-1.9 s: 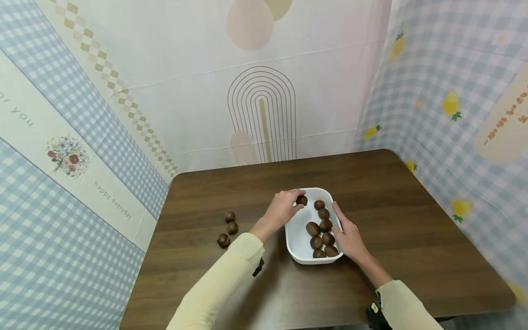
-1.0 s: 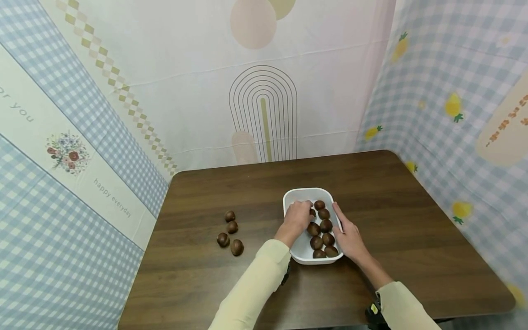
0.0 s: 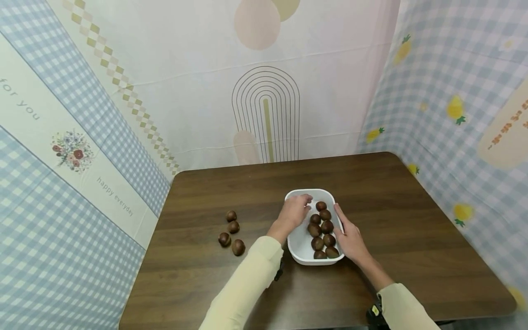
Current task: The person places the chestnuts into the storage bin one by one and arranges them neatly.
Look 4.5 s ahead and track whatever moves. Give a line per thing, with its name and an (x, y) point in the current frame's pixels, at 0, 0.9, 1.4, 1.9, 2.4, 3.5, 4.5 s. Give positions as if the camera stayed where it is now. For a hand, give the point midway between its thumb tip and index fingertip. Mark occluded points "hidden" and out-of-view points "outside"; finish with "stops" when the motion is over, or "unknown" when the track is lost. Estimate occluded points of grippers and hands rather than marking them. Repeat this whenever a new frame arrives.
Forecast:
brown chestnut: (232, 216) (232, 216) (232, 216) (232, 216) (233, 216) (240, 199) (290, 187)
left hand: (313, 202) (259, 190) (236, 198) (238, 209) (236, 214) (246, 199) (296, 185)

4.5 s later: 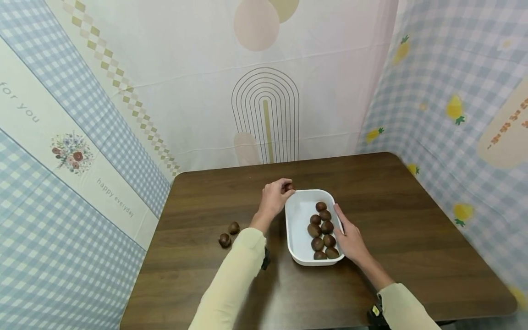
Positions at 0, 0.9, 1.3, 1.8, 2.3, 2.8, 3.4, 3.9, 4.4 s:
brown chestnut: (288, 188) (307, 201) (309, 204) (311, 207) stops
left hand: (295, 185) (311, 201) (313, 204) (313, 204) (310, 193) (278, 183) (246, 203) (242, 224) (241, 242)

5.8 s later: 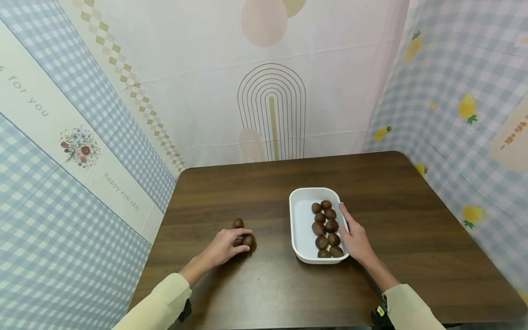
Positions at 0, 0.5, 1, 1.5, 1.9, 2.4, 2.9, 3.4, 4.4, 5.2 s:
brown chestnut: (248, 241) (268, 226) (292, 223) (307, 227) (310, 239) (310, 245) (311, 251) stops
left hand: (253, 240) (273, 226) (296, 222) (313, 227) (315, 240) (313, 246) (315, 253) (314, 233) (245, 204) (228, 230)

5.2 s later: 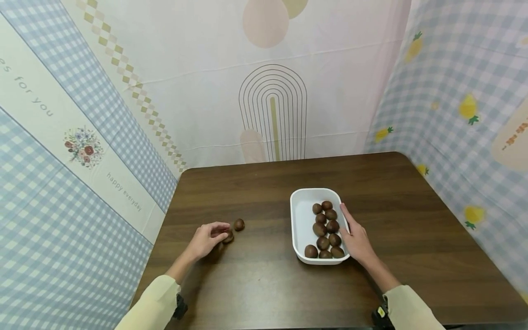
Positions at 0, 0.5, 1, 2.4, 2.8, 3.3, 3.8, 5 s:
brown chestnut: (228, 237) (228, 239) (236, 239) (303, 217) (311, 226) (312, 235) (312, 239) (308, 237)
left hand: (230, 230) (231, 236) (240, 236) (308, 214) (315, 225) (316, 235) (317, 232) (247, 197)

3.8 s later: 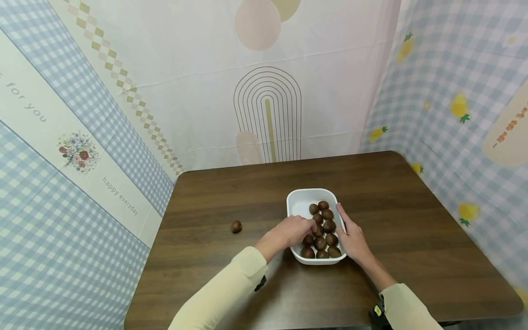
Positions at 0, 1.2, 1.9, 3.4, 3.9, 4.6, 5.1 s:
brown chestnut: (236, 226) (236, 226) (236, 225) (253, 212) (273, 202) (298, 205) (305, 213)
left hand: (313, 232) (244, 199) (240, 219) (258, 210) (278, 201) (303, 204) (310, 212)

